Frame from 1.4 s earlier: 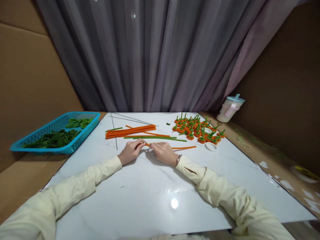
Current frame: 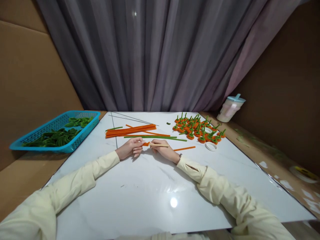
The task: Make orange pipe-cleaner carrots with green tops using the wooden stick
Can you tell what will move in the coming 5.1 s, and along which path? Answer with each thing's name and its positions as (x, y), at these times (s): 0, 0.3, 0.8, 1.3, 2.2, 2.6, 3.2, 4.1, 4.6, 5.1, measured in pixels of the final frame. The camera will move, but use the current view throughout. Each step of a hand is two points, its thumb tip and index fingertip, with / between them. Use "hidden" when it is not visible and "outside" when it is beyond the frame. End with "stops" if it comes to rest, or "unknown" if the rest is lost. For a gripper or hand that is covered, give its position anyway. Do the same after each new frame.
wooden stick: (151, 145) (151, 140) (147, 138) (149, 143) (150, 153) (151, 145) (151, 139) (147, 147) (149, 152) (152, 143)
orange pipe cleaner: (175, 150) (176, 150) (151, 145) (149, 145) (148, 147) (146, 145) (150, 142) (147, 146) (145, 149) (147, 143)
left hand: (145, 142)/(141, 145) (147, 143)/(150, 138) (144, 141)/(147, 138) (145, 143)/(147, 144) (144, 147)/(142, 151) (144, 141)/(142, 145) (146, 143)/(150, 139) (145, 143)/(145, 146) (144, 144)/(143, 147) (144, 140)/(147, 141)
right hand: (151, 144)/(153, 150) (151, 141)/(154, 150) (151, 147)/(151, 149) (156, 150)/(152, 150) (155, 148)/(151, 147) (155, 146)/(153, 148) (154, 149)/(152, 148) (155, 150)/(152, 150) (149, 148)/(154, 152) (152, 142)/(156, 148)

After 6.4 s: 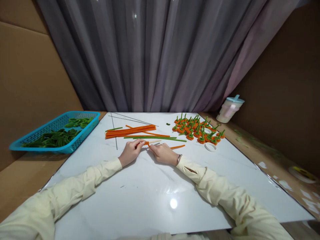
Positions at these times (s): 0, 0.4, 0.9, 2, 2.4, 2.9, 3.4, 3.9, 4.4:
wooden stick: (150, 143) (148, 145) (147, 150) (150, 147) (151, 143) (149, 141) (147, 145) (146, 146) (147, 150)
orange pipe cleaner: (148, 143) (147, 145) (146, 149) (145, 145) (147, 143) (147, 141) (148, 145) (147, 146) (147, 150)
left hand: (143, 142)/(146, 144) (144, 144)/(146, 147) (145, 145)/(145, 149) (142, 141)/(144, 145) (144, 141)/(145, 143) (143, 142)/(147, 141) (142, 146)/(146, 146) (139, 146)/(143, 149) (142, 148)/(139, 153)
right hand: (153, 151)/(152, 151) (155, 154)/(152, 154) (157, 154)/(153, 154) (153, 147)/(154, 151) (152, 143)/(153, 149) (152, 146)/(152, 148) (154, 152)/(153, 153) stops

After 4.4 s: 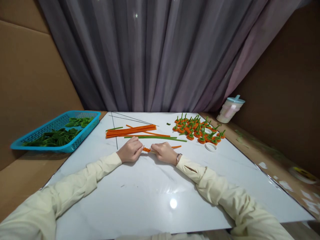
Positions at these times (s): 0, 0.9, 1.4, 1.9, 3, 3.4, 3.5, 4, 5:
wooden stick: (147, 150) (148, 142) (146, 145) (147, 152) (147, 148) (148, 152) (148, 152) (149, 149) (147, 149)
orange pipe cleaner: (147, 150) (144, 143) (146, 146) (147, 151) (148, 148) (148, 152) (148, 151) (147, 148) (149, 149)
right hand: (155, 151)/(154, 152) (149, 145)/(153, 152) (154, 153)/(151, 152) (153, 150)/(153, 151) (155, 151)/(153, 151) (154, 151)/(152, 151) (153, 150)/(152, 151) (150, 146)/(154, 152) (157, 152)/(155, 151)

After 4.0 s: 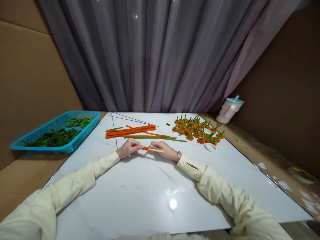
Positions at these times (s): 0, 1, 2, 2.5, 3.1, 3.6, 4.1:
wooden stick: (149, 149) (147, 149) (149, 146) (148, 138) (148, 146) stops
orange pipe cleaner: (146, 149) (149, 149) (147, 146) (147, 139) (149, 146) (146, 149) (145, 148)
left hand: (145, 146)/(133, 151) (146, 147)/(135, 152) (145, 144)/(133, 149) (144, 140)/(137, 147) (147, 144)/(135, 149) (143, 147)/(131, 148) (142, 145)/(130, 148)
right hand: (150, 146)/(154, 152) (157, 152)/(155, 151) (151, 143)/(155, 150) (152, 147)/(152, 148) (157, 150)/(154, 149) (153, 150)/(152, 150) (150, 144)/(154, 150)

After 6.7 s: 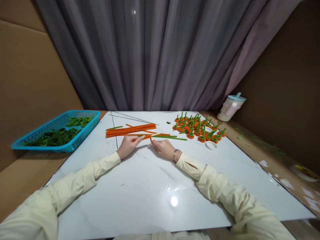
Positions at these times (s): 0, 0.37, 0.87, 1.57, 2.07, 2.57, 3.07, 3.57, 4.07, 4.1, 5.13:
wooden stick: (147, 137) (147, 139) (146, 145) (147, 145) (151, 139) (149, 140) (147, 143) (145, 148) (147, 150) (147, 150) (152, 138)
orange pipe cleaner: (149, 137) (148, 139) (146, 145) (145, 144) (150, 139) (149, 140) (148, 143) (146, 148) (146, 149) (146, 149) (152, 138)
left hand: (144, 137)/(133, 144) (143, 139)/(134, 146) (143, 143)/(131, 146) (142, 142)/(129, 145) (147, 142)/(141, 148) (145, 142)/(140, 149) (144, 144)/(135, 149) (141, 148)/(130, 150) (140, 148)/(129, 148) (140, 148)/(129, 148) (147, 140)/(139, 147)
right hand: (153, 146)/(153, 147) (156, 147)/(155, 147) (156, 146)/(154, 146) (152, 142)/(154, 147) (156, 136)/(155, 143) (154, 142)/(155, 145) (157, 147)/(155, 147) (153, 149)/(152, 150) (149, 148)/(154, 153) (149, 147)/(155, 152) (156, 139)/(156, 138)

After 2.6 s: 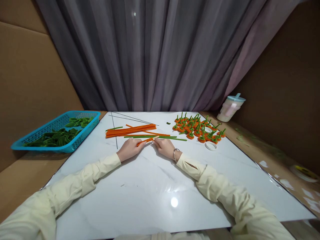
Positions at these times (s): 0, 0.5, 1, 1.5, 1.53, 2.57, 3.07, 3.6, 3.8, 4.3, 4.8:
wooden stick: (149, 140) (147, 144) (145, 148) (147, 150) (147, 150) (152, 138) (150, 138) (150, 141) (150, 142) (149, 144) (149, 145)
orange pipe cleaner: (149, 140) (148, 144) (146, 148) (146, 150) (146, 150) (152, 138) (150, 138) (151, 141) (151, 142) (150, 144) (150, 145)
left hand: (145, 142)/(140, 149) (144, 144)/(135, 149) (141, 148)/(130, 150) (140, 149)/(129, 149) (140, 149)/(129, 149) (147, 140)/(139, 147) (145, 141)/(141, 149) (147, 144)/(142, 150) (147, 144)/(141, 151) (147, 144)/(136, 147) (146, 145)/(136, 150)
right hand: (154, 142)/(155, 145) (157, 148)/(155, 147) (153, 149)/(152, 151) (149, 148)/(154, 153) (149, 147)/(155, 152) (156, 139)/(155, 138) (154, 136)/(154, 140) (158, 145)/(156, 143) (158, 145)/(156, 144) (156, 146)/(154, 144) (157, 145)/(154, 147)

